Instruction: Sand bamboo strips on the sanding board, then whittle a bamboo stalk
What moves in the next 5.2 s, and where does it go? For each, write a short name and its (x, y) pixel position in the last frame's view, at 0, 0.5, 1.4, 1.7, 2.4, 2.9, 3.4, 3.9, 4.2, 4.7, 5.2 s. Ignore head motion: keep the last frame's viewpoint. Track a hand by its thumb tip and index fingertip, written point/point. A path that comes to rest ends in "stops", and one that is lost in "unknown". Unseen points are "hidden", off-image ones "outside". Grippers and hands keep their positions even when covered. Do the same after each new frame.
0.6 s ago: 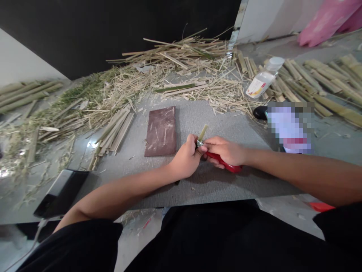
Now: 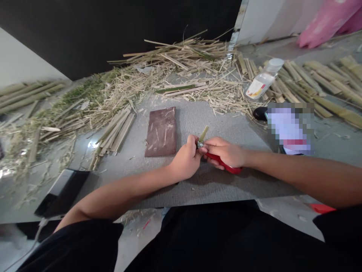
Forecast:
red utility knife: (219, 159) (222, 157) (221, 154) (219, 150) (221, 156) (222, 156) (223, 156) (217, 155) (221, 152) (219, 156) (221, 156)
left hand: (203, 147)/(198, 147) (206, 149)/(199, 147) (206, 150)/(201, 146) (205, 146)/(198, 142) (212, 147)/(201, 145) (208, 147)/(199, 145) (210, 148)/(199, 145) (209, 147)/(200, 145) (210, 149)/(200, 146) (213, 148)/(198, 144) (213, 149)/(200, 147)
right hand: (199, 147)/(207, 156) (201, 151)/(211, 158) (204, 135)/(211, 141) (210, 131)/(207, 142) (200, 148)/(209, 157) (201, 150)/(211, 157) (200, 150)/(210, 157) (203, 136)/(210, 146) (205, 131)/(212, 135) (203, 140)/(210, 152) (200, 147)/(210, 156)

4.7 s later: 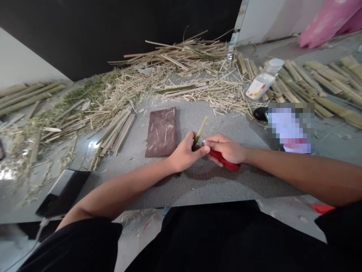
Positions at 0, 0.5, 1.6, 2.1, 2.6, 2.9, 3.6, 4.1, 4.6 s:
left hand: (213, 148)/(199, 145) (213, 150)/(200, 147) (211, 143)/(198, 148) (210, 142)/(198, 147) (211, 144)/(199, 148) (212, 148)/(201, 147) (208, 146)/(199, 147) (207, 147)/(198, 148) (206, 149)/(199, 148)
right hand: (203, 141)/(210, 153) (200, 147)/(210, 156) (201, 143)/(208, 154) (200, 143)/(208, 153) (199, 145)/(207, 155) stops

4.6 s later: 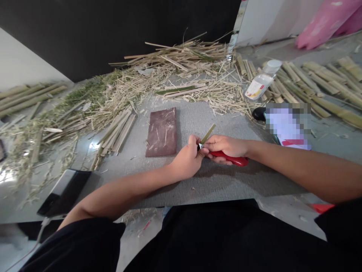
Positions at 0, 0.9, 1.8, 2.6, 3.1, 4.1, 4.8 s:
left hand: (205, 148)/(199, 147) (210, 151)/(201, 146) (214, 150)/(201, 147) (214, 149)/(202, 148) (213, 149)/(202, 148) (208, 147)/(198, 148) (206, 147)/(199, 147)
right hand: (201, 147)/(210, 156) (206, 133)/(211, 137) (201, 147)/(210, 156) stops

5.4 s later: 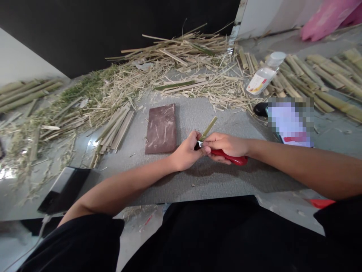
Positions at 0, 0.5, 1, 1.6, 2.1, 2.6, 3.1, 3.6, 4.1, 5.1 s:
red utility knife: (223, 154) (222, 156) (223, 154) (219, 156) (222, 154) (219, 155) (221, 154) (221, 154) (219, 154) (221, 142)
left hand: (215, 150)/(200, 144) (215, 147)/(201, 145) (215, 146)/(200, 145) (212, 142)/(199, 144) (215, 148)/(201, 145) (216, 146)/(202, 145) (213, 143)/(201, 145) (216, 147)/(201, 145) (208, 142)/(198, 144) (207, 136)/(197, 140)
right hand: (201, 146)/(212, 154) (200, 145)/(211, 155) (201, 147)/(213, 154) (200, 142)/(210, 152) (200, 146)/(214, 154) (200, 143)/(212, 154) (200, 143)/(210, 153) (201, 143)/(212, 153) (200, 140)/(209, 151) (213, 122)/(211, 131)

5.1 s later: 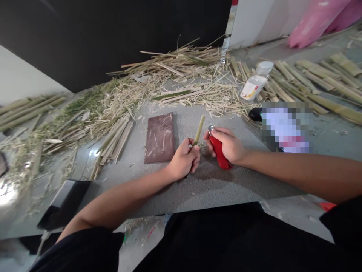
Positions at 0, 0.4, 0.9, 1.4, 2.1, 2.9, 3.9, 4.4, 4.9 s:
red utility knife: (218, 149) (219, 160) (215, 162) (218, 161) (215, 163) (215, 162) (217, 155) (221, 161) (220, 163)
left hand: (204, 144)/(196, 148) (210, 153)/(198, 150) (207, 150)/(197, 153) (209, 153)/(197, 152) (210, 151)/(197, 153) (210, 151)/(200, 154) (200, 151)/(197, 149) (203, 159)/(197, 150) (210, 161)/(201, 153)
right hand: (209, 130)/(208, 139) (198, 151)/(208, 160) (197, 150)/(206, 160) (197, 154)/(208, 162) (198, 149)/(207, 160) (198, 148)/(209, 160) (205, 136)/(206, 149) (200, 152)/(210, 162) (198, 157)/(210, 164)

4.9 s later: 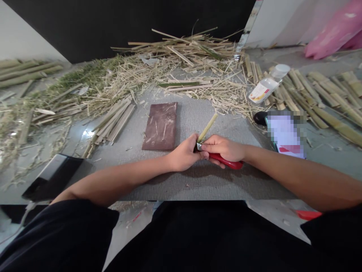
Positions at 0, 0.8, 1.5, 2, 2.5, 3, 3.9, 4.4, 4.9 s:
red utility knife: (219, 158) (216, 158) (215, 160) (219, 157) (215, 157) (218, 157) (220, 149) (220, 146) (217, 149)
left hand: (209, 155)/(201, 147) (208, 150)/(199, 148) (207, 148)/(197, 147) (212, 152)/(199, 146) (202, 146)/(195, 146) (204, 150)/(198, 143) (203, 149)/(197, 143) (203, 142)/(197, 139) (199, 137)/(202, 139)
right hand: (198, 149)/(209, 158) (198, 144)/(207, 156) (198, 143)/(208, 156) (198, 147)/(210, 157) (199, 142)/(207, 154) (196, 147)/(208, 157) (206, 130)/(211, 133) (211, 126)/(210, 132) (207, 137)/(199, 139)

